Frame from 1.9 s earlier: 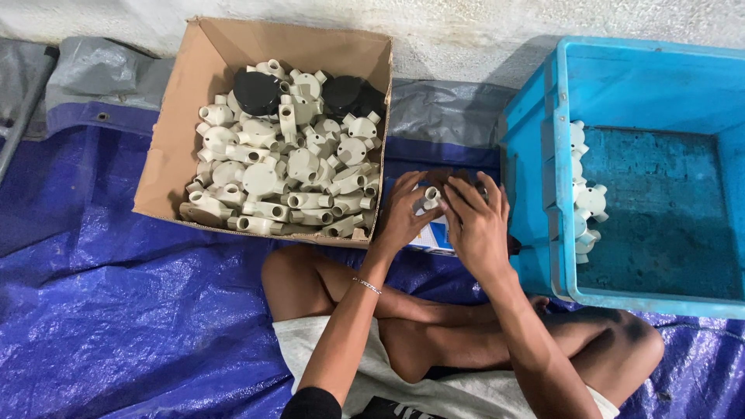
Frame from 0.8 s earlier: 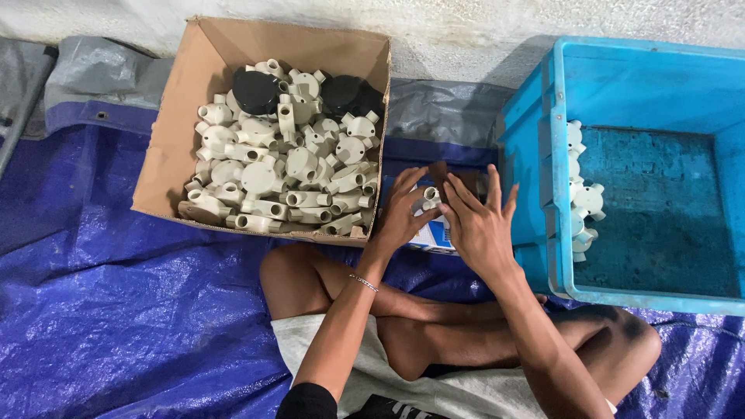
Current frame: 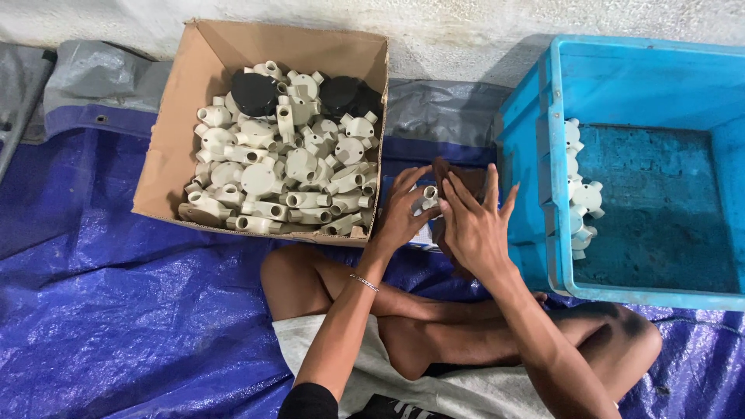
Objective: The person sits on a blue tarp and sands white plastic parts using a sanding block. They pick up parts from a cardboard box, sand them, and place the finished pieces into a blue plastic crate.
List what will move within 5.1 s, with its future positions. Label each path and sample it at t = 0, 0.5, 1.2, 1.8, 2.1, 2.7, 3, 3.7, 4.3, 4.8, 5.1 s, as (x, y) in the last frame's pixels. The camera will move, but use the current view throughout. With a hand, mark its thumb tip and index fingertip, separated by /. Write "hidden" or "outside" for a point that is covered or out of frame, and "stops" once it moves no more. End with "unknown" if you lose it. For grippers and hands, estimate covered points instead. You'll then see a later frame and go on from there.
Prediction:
white plastic junction box: (428, 198) (427, 197) (433, 197) (453, 202) (462, 201) (455, 209) (457, 206) (472, 215) (462, 203) (465, 204) (465, 197)
brown and black sanding cloth: (455, 192) (454, 192) (457, 194) (477, 223) (507, 215) (478, 225) (474, 212) (473, 240) (478, 231) stops
left hand: (443, 208)/(436, 193) (437, 207)/(432, 191) (441, 210)/(436, 192) (456, 217)/(447, 195) (464, 217)/(455, 194) (465, 225)/(453, 201) (457, 217)/(446, 196) (468, 203)/(474, 191) (454, 218)/(465, 192) (460, 213)/(472, 192) (466, 200)/(481, 188)
right hand: (441, 204)/(443, 183) (439, 202)/(442, 181) (444, 206)/(447, 182) (500, 223)/(486, 199) (543, 215)/(537, 188) (471, 218)/(468, 192) (472, 225)/(475, 196) (480, 206)/(485, 196) (468, 217)/(475, 183) (473, 220)/(477, 189) (496, 198)/(488, 171)

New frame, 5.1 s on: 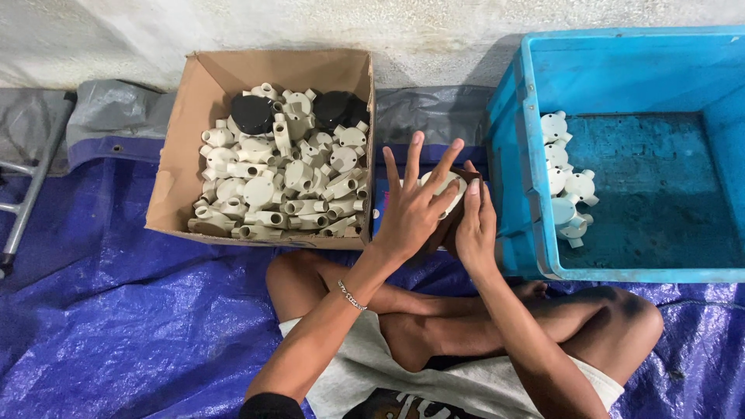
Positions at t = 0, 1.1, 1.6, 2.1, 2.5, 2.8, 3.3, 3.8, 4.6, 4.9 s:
white plastic junction box: (443, 191) (449, 215) (451, 208) (454, 208) (449, 212) (442, 201) (448, 212) (452, 211) stops
brown and black sanding cloth: (453, 221) (464, 235) (484, 221) (474, 234) (460, 243) (464, 228) (483, 244) (484, 236) (482, 241) (484, 248)
left hand: (445, 194)/(457, 181) (457, 224)/(464, 203) (469, 225)/(465, 189) (461, 213)/(457, 189) (468, 228)/(464, 191) (457, 210)/(452, 185) (465, 230)/(460, 197) (464, 227)/(452, 204) (461, 219)/(458, 196) (461, 225)/(462, 199)
right hand: (471, 189)/(463, 165) (493, 196)/(457, 191) (517, 198)/(473, 176) (489, 222)/(477, 167) (490, 190)/(477, 193) (475, 209)/(472, 171) (478, 196)/(474, 199) (495, 194)/(489, 232) (489, 201)/(479, 190) (488, 183)/(473, 195)

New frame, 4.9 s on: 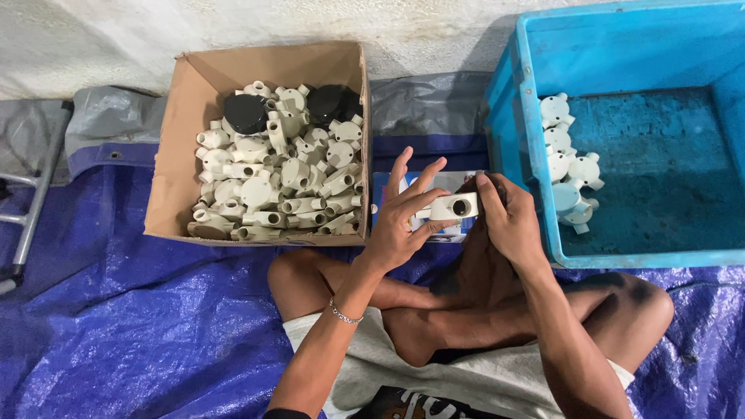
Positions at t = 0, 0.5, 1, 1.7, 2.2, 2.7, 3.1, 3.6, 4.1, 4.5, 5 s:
white plastic junction box: (449, 207) (456, 199) (459, 199) (461, 190) (449, 198) (432, 201) (436, 197) (422, 201) stops
brown and black sanding cloth: (481, 242) (485, 227) (488, 218) (480, 231) (487, 221) (468, 222) (456, 217) (453, 218) (451, 224) (439, 222) (446, 223)
left hand: (455, 220)/(455, 193) (454, 208)/(453, 190) (459, 211)/(455, 185) (444, 215)/(423, 161) (442, 192)/(438, 179) (429, 192)/(413, 178) (426, 171)/(424, 159) (431, 189)/(444, 200) (428, 227)/(417, 192) stops
right hand: (482, 176)/(468, 188) (517, 178)/(491, 167) (499, 185)/(492, 188) (500, 180)/(494, 180) (473, 188)/(492, 168) (444, 198)/(458, 182) (450, 192)/(451, 164) (471, 170)/(476, 156) (439, 195)/(438, 181) (426, 216)/(423, 209) (434, 200)/(433, 193)

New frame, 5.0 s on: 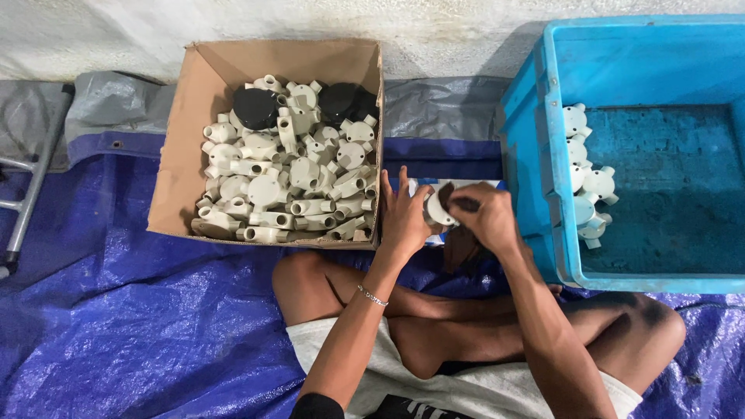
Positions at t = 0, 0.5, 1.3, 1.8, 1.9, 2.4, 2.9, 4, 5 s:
white plastic junction box: (439, 207) (438, 203) (435, 207) (438, 200) (438, 206) (437, 200) (436, 205) (495, 173) (610, 183)
left hand: (441, 230)/(431, 191) (436, 226)/(430, 191) (440, 230)/(432, 192) (434, 222)/(428, 186) (443, 227)/(432, 192) (436, 229)/(430, 189) (432, 224)/(426, 188) (482, 201)/(475, 155) (598, 191)/(604, 169)
right hand: (450, 206)/(449, 199) (437, 224)/(435, 213) (444, 200)/(449, 193) (434, 220)/(435, 212) (446, 218)/(448, 209) (435, 218)/(431, 212) (460, 185)/(460, 179) (516, 213)/(516, 149) (605, 200)/(600, 156)

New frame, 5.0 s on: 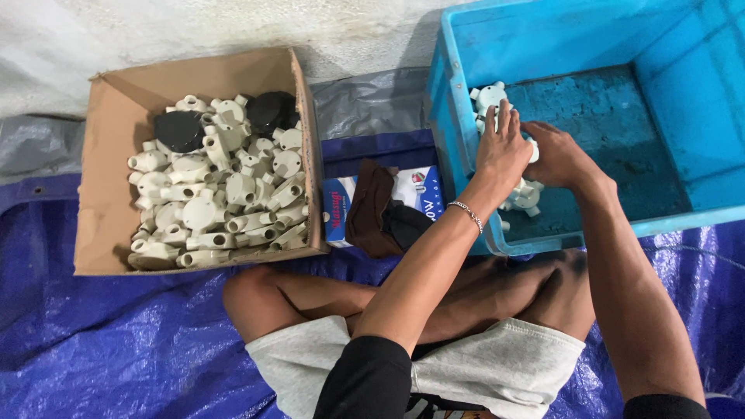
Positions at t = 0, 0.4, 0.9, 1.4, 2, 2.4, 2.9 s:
brown and black sanding cloth: (382, 215) (382, 215) (382, 215) (382, 215) (382, 215) (382, 215) (396, 204)
white plastic junction box: hidden hidden (287, 187) (278, 191) (340, 182) (363, 194) (367, 195)
left hand: (517, 161)/(520, 139) (446, 137)/(448, 105) (288, 190)/(279, 178) (278, 211)/(270, 185) (345, 193)/(321, 164) (366, 217)/(345, 181) (369, 216)/(350, 182)
right hand: (523, 168)/(512, 127) (446, 127)/(434, 94) (293, 196)/(285, 173) (294, 187)/(291, 179) (340, 170)/(336, 135) (372, 184)/(381, 167) (424, 187)/(424, 187)

